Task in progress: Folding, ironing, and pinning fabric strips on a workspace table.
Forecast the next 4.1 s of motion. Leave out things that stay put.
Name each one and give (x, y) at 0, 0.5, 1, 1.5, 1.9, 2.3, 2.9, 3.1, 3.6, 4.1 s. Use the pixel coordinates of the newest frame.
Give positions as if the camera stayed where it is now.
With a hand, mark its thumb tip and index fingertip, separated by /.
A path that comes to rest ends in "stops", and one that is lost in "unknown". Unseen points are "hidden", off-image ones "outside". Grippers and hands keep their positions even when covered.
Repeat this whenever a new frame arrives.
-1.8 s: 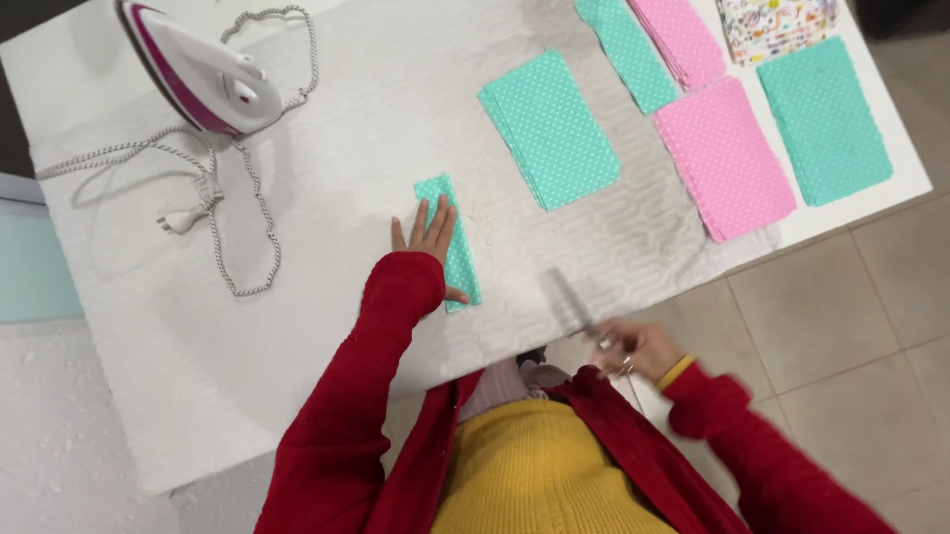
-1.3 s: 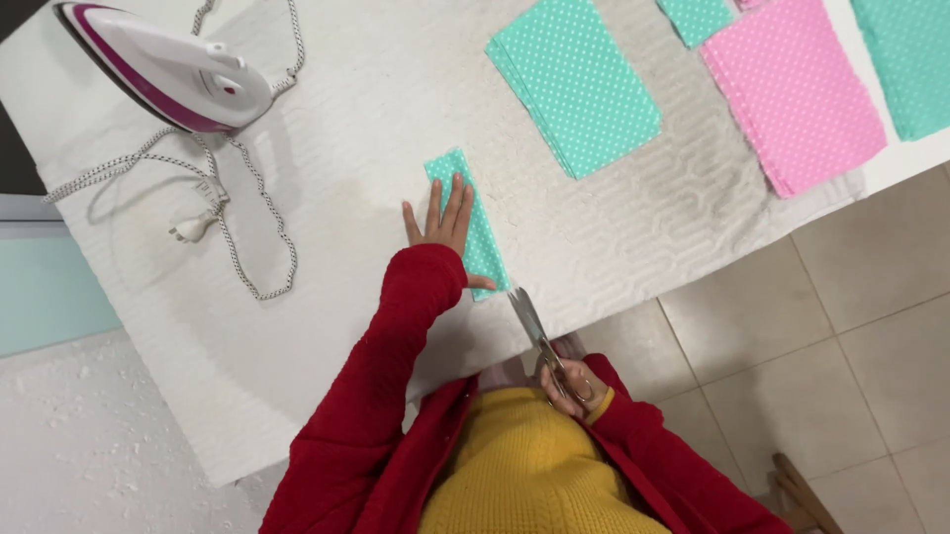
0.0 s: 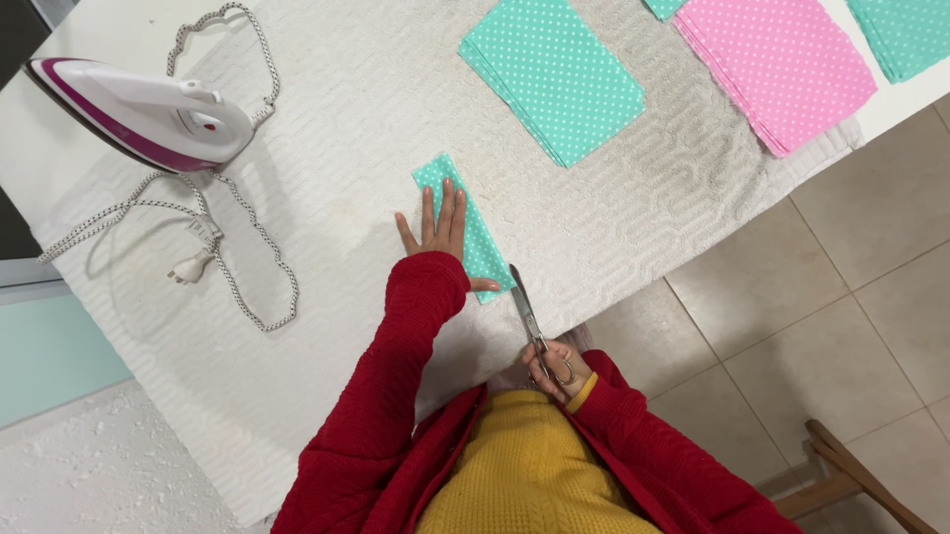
metal scissors: (531, 323) (531, 321) (524, 317) (534, 327) (518, 314) (517, 311) (516, 304) (515, 298) (506, 282) (503, 277)
right hand: (550, 349)/(529, 363) (553, 341)/(525, 359) (547, 337)/(517, 357) (557, 349)/(527, 367) (527, 330)/(508, 348) (524, 337)/(515, 349) (520, 335)/(518, 348) (523, 320)/(511, 339) (512, 306)/(502, 322) (512, 303)/(506, 320)

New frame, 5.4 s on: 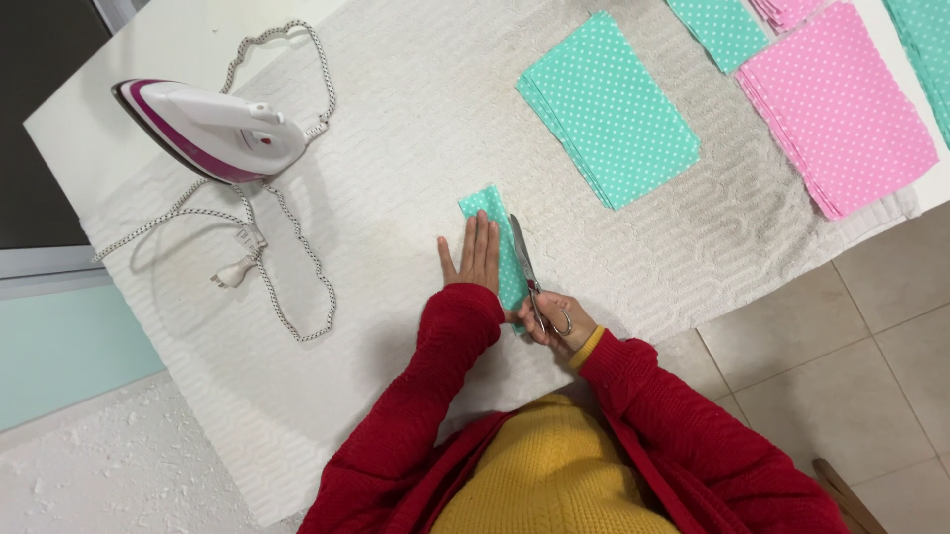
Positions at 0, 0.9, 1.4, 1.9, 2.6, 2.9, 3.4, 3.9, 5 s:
metal scissors: (530, 276) (520, 254) (516, 244) (515, 239) (567, 226) stops
teal polka-dot fabric piece: (500, 260) (499, 259) (499, 257) (498, 256) (505, 264) (522, 248) (665, 13) outside outside
left hand: (525, 323)/(487, 222) (526, 326)/(488, 222) (527, 330)/(486, 221) (528, 328)/(487, 223) (483, 214)/(474, 194) (509, 208)/(502, 195) outside outside (617, 175)/(625, 152)
right hand: (539, 294)/(524, 315) (524, 272)/(514, 293) (516, 265)/(513, 284) (513, 260)/(511, 277) (596, 267)/(582, 232) (511, 258)/(530, 203) (690, 64)/(708, 42) (732, 63)/(766, 21) (649, 160)/(649, 150)

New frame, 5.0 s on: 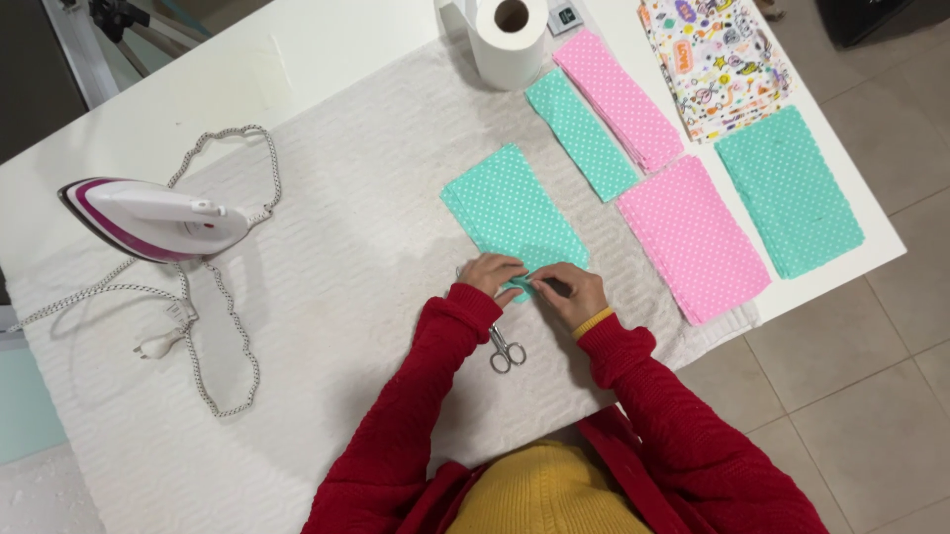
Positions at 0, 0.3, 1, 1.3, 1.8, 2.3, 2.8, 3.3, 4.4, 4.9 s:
metal scissors: (497, 337) (497, 337) (497, 337) (497, 337) (497, 337) (497, 337) (497, 337) (497, 337) (469, 323) (459, 376)
teal polka-dot fabric piece: (515, 218) (502, 233) (402, 353) stops
left hand: (516, 289)/(523, 271) (468, 272)/(468, 264) (365, 306)/(367, 303) (352, 339)/(355, 338) (345, 345)/(352, 343) (347, 340)/(354, 340) (392, 353)/(370, 329) (422, 361)/(382, 324) (442, 384)/(374, 316) (438, 394)/(370, 315)
right hand: (535, 284)/(536, 275) (546, 268)/(546, 265) (456, 379)/(450, 368) (447, 404)/(434, 397) (443, 408)/(432, 402) (438, 410)/(434, 401) (433, 411)/(433, 403) (428, 416)/(425, 409) (472, 355)/(484, 345) (465, 399)/(468, 399)

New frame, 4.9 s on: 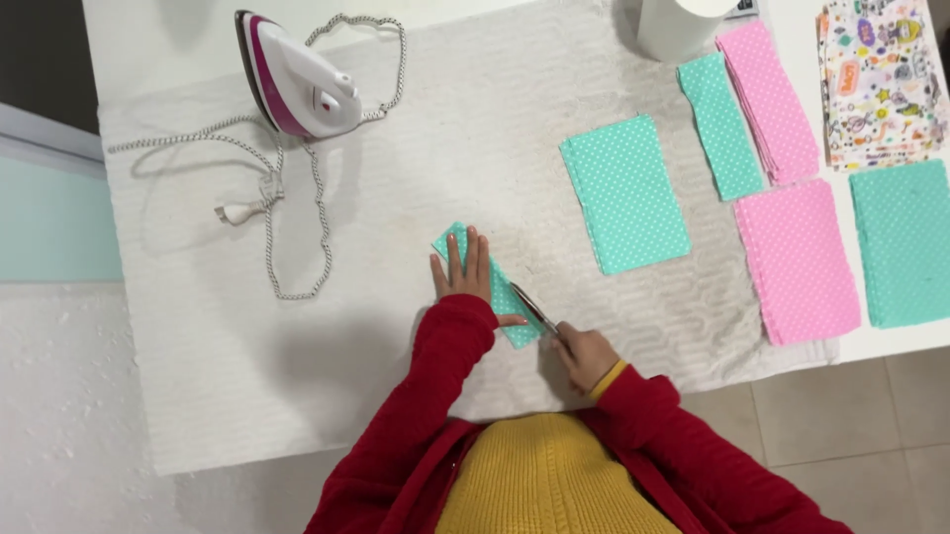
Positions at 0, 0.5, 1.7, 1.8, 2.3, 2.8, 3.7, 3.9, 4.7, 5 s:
metal scissors: (545, 320) (559, 320) (589, 355) (584, 351) (573, 339) (575, 347) (567, 332) (563, 325) stops
left hand: (526, 331)/(479, 237) (519, 290)/(479, 248) (531, 328)/(485, 247) stops
right hand: (556, 341)/(554, 343) (564, 335)/(561, 349) (606, 374)/(595, 397) (600, 370)/(588, 391) (586, 365)/(572, 380) (581, 376)/(584, 388) (581, 352)/(567, 372) (575, 347)/(563, 365) (561, 363)/(565, 372) (563, 362)/(569, 370)

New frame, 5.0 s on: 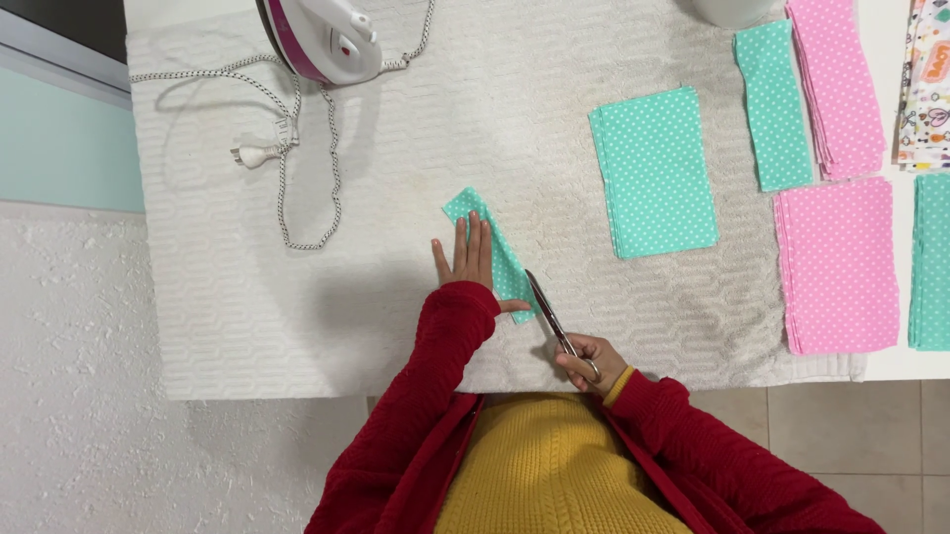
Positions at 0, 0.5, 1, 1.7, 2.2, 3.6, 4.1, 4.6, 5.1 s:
metal scissors: (554, 325) (548, 309) (540, 298) (525, 273) (521, 269) (499, 231) (489, 217) (492, 217) (529, 182)
left hand: (530, 316)/(481, 223) (532, 316)/(481, 224) (531, 315)/(481, 222) (528, 315)/(478, 222) (527, 314)/(477, 222) (529, 314)/(474, 222) (529, 313)/(476, 223) (529, 312)/(475, 224) (480, 225)/(455, 192)
right hand: (556, 356)/(562, 364) (559, 331)/(551, 345) (547, 324)/(548, 338) (541, 299)/(537, 316) (540, 295)/(539, 313) (516, 259)/(521, 276) (509, 250)/(520, 261) (509, 250)/(525, 259) (557, 224)/(557, 187)

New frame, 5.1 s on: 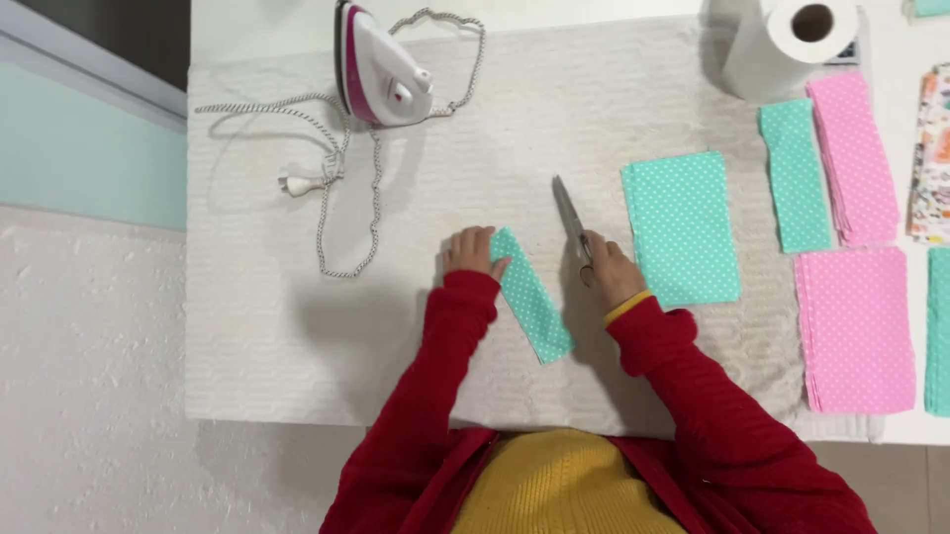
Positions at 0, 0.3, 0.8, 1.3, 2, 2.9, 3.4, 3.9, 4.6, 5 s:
metal scissors: (574, 231) (570, 237) (617, 228) (671, 218) stops
teal polka-dot fabric piece: (527, 295) (522, 299) (663, 236) (777, 182) (823, 169) stops
left hand: (512, 265)/(491, 232) (495, 255)/(482, 243) (674, 179)/(673, 147) (753, 127)/(765, 108) (665, 269)/(676, 263) (662, 284)/(667, 277) (660, 285)/(670, 280) (662, 289)/(668, 284) (656, 295)/(656, 290) (648, 296)/(653, 295)
right hand: (589, 269)/(590, 234) (582, 282)/(575, 257) (651, 295)/(668, 261) (779, 229)/(813, 211) (692, 291)/(699, 281) (676, 300)/(693, 283) (679, 295)/(690, 288) stops

